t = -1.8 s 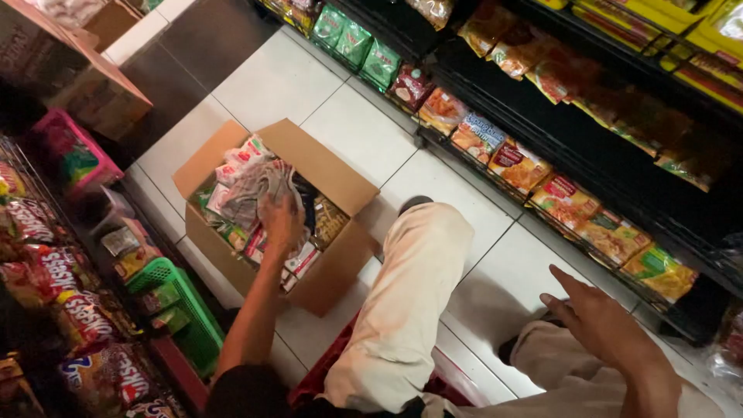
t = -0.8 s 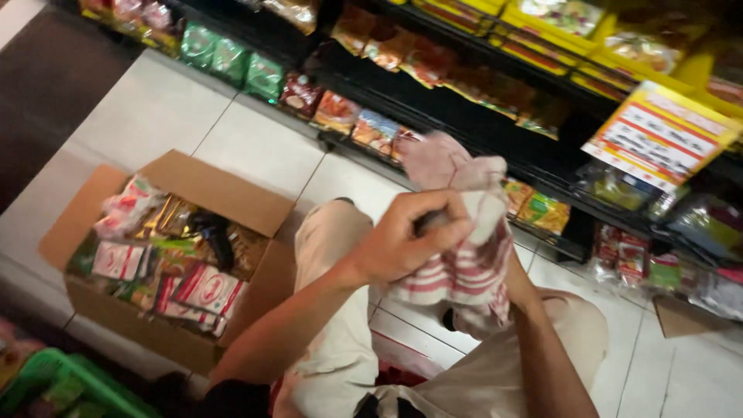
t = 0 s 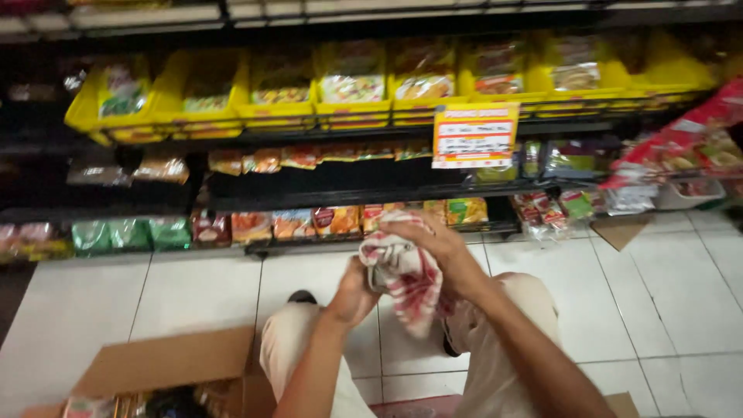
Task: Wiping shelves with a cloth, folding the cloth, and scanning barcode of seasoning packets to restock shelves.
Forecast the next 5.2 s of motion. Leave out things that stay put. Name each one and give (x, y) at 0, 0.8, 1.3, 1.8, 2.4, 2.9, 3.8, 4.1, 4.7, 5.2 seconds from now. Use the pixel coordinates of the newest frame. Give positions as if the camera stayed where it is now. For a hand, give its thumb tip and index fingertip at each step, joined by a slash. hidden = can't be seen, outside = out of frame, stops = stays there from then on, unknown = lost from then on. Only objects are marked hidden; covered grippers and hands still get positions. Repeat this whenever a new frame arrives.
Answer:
red and white checkered cloth: (403, 265) outside outside (729, 21) outside outside outside outside (585, 9) outside
left hand: (367, 256)/(391, 239) (412, 157)/(411, 118) outside outside/(363, 2) outside/(362, 2) outside outside outside outside (368, 100)/(349, 50)
right hand: (399, 275)/(388, 222) outside outside outside outside outside outside outside outside outside

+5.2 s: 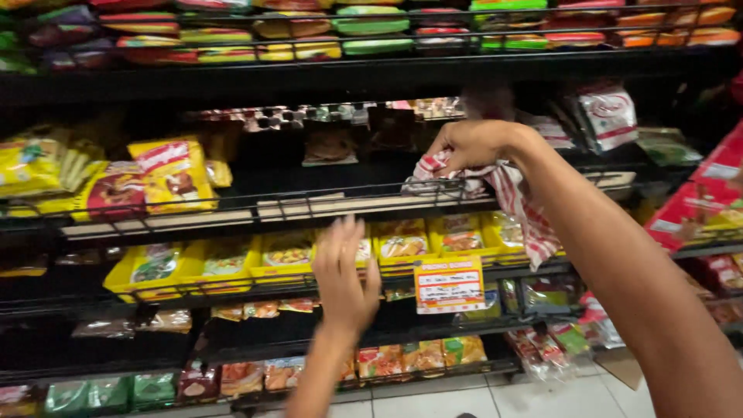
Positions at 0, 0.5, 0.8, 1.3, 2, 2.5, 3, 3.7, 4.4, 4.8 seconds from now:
red and white checkered cloth: (488, 183) (388, 192) (409, 180) (339, 190) (342, 188) (362, 186) (444, 165) (442, 227) (480, 245) (538, 226)
left hand: (371, 258)/(358, 228) (370, 335)/(367, 321) (348, 324)/(354, 321) (367, 318)/(372, 323) (387, 334)/(384, 338) (391, 342)/(385, 345) (391, 344)/(385, 349) (395, 361)/(390, 354) (417, 364)/(410, 360) (414, 367)/(408, 362)
right hand: (440, 181)/(424, 172) (350, 191)/(328, 175) (381, 182)/(362, 173) (283, 191)/(284, 184) (303, 192)/(273, 186) (329, 193)/(291, 188) (428, 160)/(403, 136) (439, 236)/(435, 207) (504, 245)/(501, 206) (531, 227)/(551, 185)

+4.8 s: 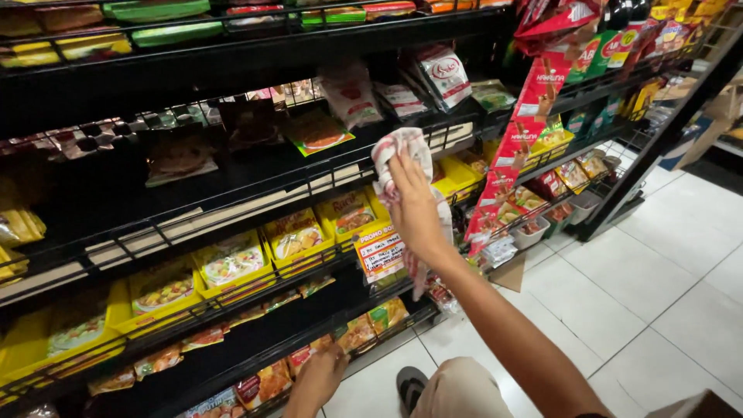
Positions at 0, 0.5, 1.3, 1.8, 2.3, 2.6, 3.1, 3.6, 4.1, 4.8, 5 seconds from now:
red and white checkered cloth: (404, 186) (403, 185) (452, 193) (426, 166) (478, 161) (473, 176) (476, 171) (437, 160) (318, 183) (129, 261) (46, 306)
left hand: (347, 358)/(340, 356) (349, 362)/(341, 360) (344, 367)/(335, 363) (343, 372)/(334, 365) (344, 373)/(333, 371) (343, 375)/(334, 370) (343, 376)/(332, 370) (342, 377)/(331, 373) (338, 378)/(327, 378) (330, 379)/(319, 377) (328, 380)/(319, 377)
right hand: (399, 189)/(402, 146) (397, 193)/(386, 162) (463, 179)/(458, 152) (427, 168)/(437, 124) (494, 137)/(502, 110) (472, 162)/(467, 131) (486, 166)/(476, 130) (453, 139)/(451, 105) (274, 215)/(266, 165) (69, 320)/outside outside

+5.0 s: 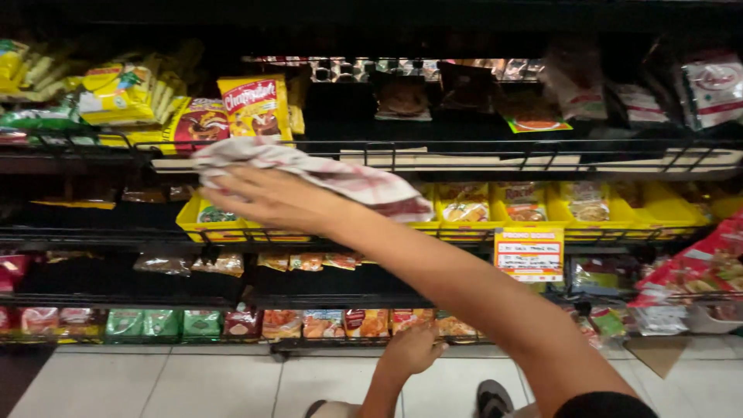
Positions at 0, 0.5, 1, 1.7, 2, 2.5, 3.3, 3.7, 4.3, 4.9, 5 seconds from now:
red and white checkered cloth: (311, 172) (300, 158) (437, 157) (630, 159) (693, 179) (657, 312) (430, 348) (425, 328) (420, 370) (452, 379) (451, 381)
left hand: (445, 348)/(435, 339) (438, 347)/(427, 339) (437, 348)/(424, 346) (440, 355)/(429, 348) (440, 355)/(428, 347) (463, 350)/(454, 347) (397, 349)/(403, 354) (367, 314)/(374, 302) (432, 328)/(423, 309) (414, 300)/(419, 293) (414, 291)/(426, 289)
right hand: (246, 204)/(205, 190) (258, 192)/(202, 170) (380, 173)/(352, 151) (600, 183)/(600, 148) (693, 187)/(674, 148) (703, 291)/(709, 266) (499, 310)/(485, 313) (502, 330)/(497, 317) (449, 333)/(447, 313) (468, 333)/(461, 333) (466, 337)/(461, 334)

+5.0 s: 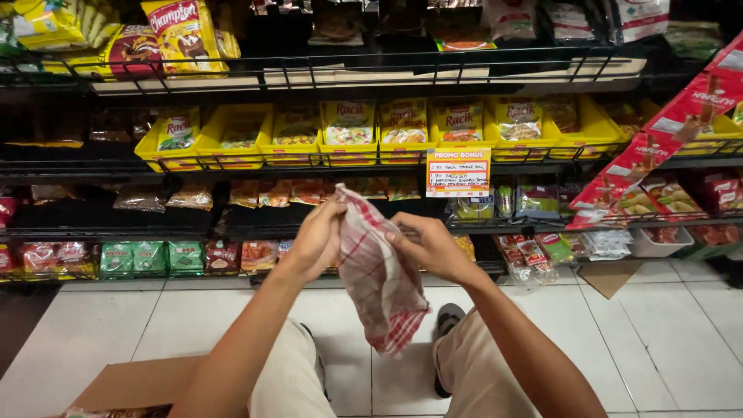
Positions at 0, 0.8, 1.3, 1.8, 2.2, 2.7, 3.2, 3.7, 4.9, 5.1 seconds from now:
red and white checkered cloth: (378, 273) (366, 251) (374, 232) (337, 280) (422, 301) (424, 253) (408, 237) (411, 245) (399, 253) (398, 268)
left hand: (347, 201)/(358, 200) (304, 189)/(293, 182) (247, 181)/(243, 171) (220, 187)/(222, 188) (311, 262)/(317, 256) (324, 251)/(327, 246) (282, 221)/(275, 209) (296, 236)/(294, 223) (283, 227)/(279, 227) (327, 238)/(321, 239)
right hand: (388, 235)/(388, 235) (440, 252)/(441, 243) (508, 220)/(500, 210) (451, 300)/(438, 287) (525, 222)/(494, 213) (513, 212)/(505, 196) (541, 202)/(533, 202) (553, 199)/(551, 193) (523, 206)/(524, 201) (478, 220)/(487, 213)

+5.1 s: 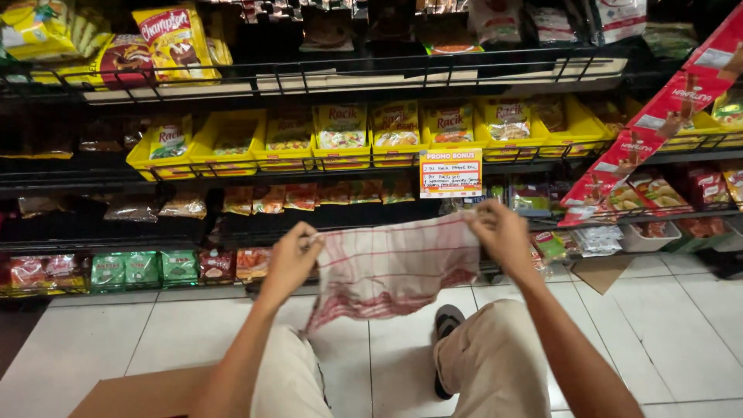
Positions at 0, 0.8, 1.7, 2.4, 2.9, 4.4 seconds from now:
red and white checkered cloth: (392, 267) (384, 295) (398, 252) (412, 254) (378, 289) (402, 250)
left hand: (321, 240)/(316, 241) (376, 248)/(383, 249) (368, 248)/(359, 241) (363, 247)/(351, 240) (395, 254)/(398, 228) (328, 229)/(313, 222)
right hand: (469, 217)/(477, 209) (388, 260)/(388, 247) (454, 224)/(450, 214) (478, 221)/(477, 210) (397, 259)/(397, 239) (436, 229)/(433, 223)

